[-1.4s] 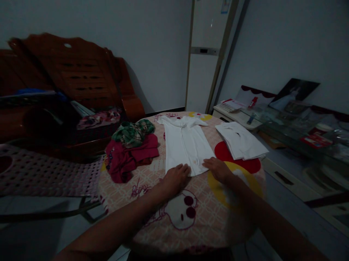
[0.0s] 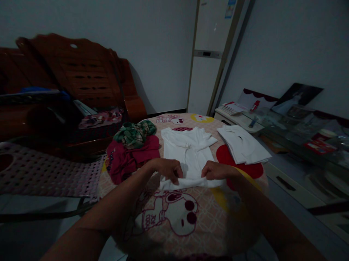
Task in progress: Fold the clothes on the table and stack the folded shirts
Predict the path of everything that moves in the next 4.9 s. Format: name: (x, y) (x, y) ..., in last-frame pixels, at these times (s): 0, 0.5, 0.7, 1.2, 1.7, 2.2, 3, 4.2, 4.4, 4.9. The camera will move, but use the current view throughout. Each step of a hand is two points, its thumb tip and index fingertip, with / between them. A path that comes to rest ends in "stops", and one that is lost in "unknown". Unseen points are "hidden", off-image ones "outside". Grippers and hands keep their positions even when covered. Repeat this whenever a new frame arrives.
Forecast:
white short-sleeved shirt: (189, 157) (192, 166) (192, 167) (189, 170) stops
left hand: (178, 186)/(180, 186) (172, 136)/(174, 134) (165, 133)/(167, 130) (161, 134)/(163, 131) (161, 134)/(163, 131) (164, 138)/(168, 132) (164, 136)/(167, 132) (164, 135)/(170, 132) (164, 134)/(168, 131) (167, 135)/(169, 131)
right hand: (206, 179)/(204, 182) (210, 143)/(206, 142) (198, 140)/(196, 141) (184, 146)/(184, 146) (191, 139)/(191, 138) (183, 145)/(183, 147) (182, 147)/(182, 147) (195, 139)/(194, 138) stops

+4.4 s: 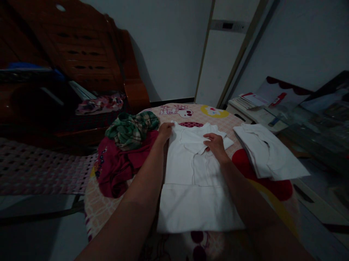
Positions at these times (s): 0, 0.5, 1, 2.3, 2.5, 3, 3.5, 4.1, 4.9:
left hand: (169, 129)/(174, 125) (172, 131)/(175, 125) (195, 140)/(199, 138) (192, 132)/(189, 131) (192, 132)/(188, 131) (195, 132)/(195, 128) (197, 143)/(201, 140) (202, 149)/(206, 141) (202, 149)/(206, 141)
right hand: (205, 141)/(203, 136) (207, 139)/(202, 136) (207, 138)/(204, 132) (200, 149)/(197, 150) (200, 150)/(198, 153) (201, 158)/(199, 161) (198, 153)/(198, 155) (224, 136)/(220, 136) (228, 141)/(227, 140)

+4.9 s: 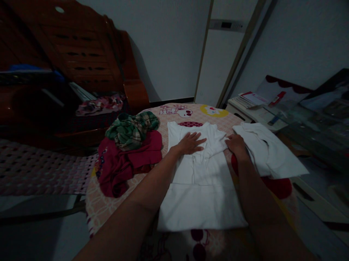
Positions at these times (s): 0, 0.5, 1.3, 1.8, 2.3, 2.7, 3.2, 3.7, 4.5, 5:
left hand: (202, 149)/(205, 141) (209, 143)/(210, 132) (199, 150)/(191, 150) (187, 133)/(187, 131) (185, 133)/(188, 132) (184, 132)/(186, 129) (183, 134)/(185, 130) (183, 134)/(185, 131) (185, 137)/(189, 134) (185, 137)/(189, 134)
right hand: (227, 140)/(226, 139) (226, 126)/(225, 125) (202, 139)/(199, 135) (222, 132)/(218, 128) unknown

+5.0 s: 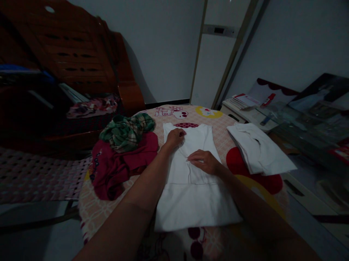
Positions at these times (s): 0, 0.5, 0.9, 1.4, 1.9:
white short-sleeved shirt: (194, 176) (195, 175) (196, 172) (196, 170) (196, 163)
left hand: (181, 138)/(185, 135) (186, 126)/(188, 124) (185, 181)/(185, 181) (182, 192)/(181, 186) (179, 158)/(181, 156)
right hand: (191, 162)/(187, 163) (208, 163)/(205, 162) (212, 185)/(209, 179) (212, 191)/(215, 187) (221, 161)/(217, 159)

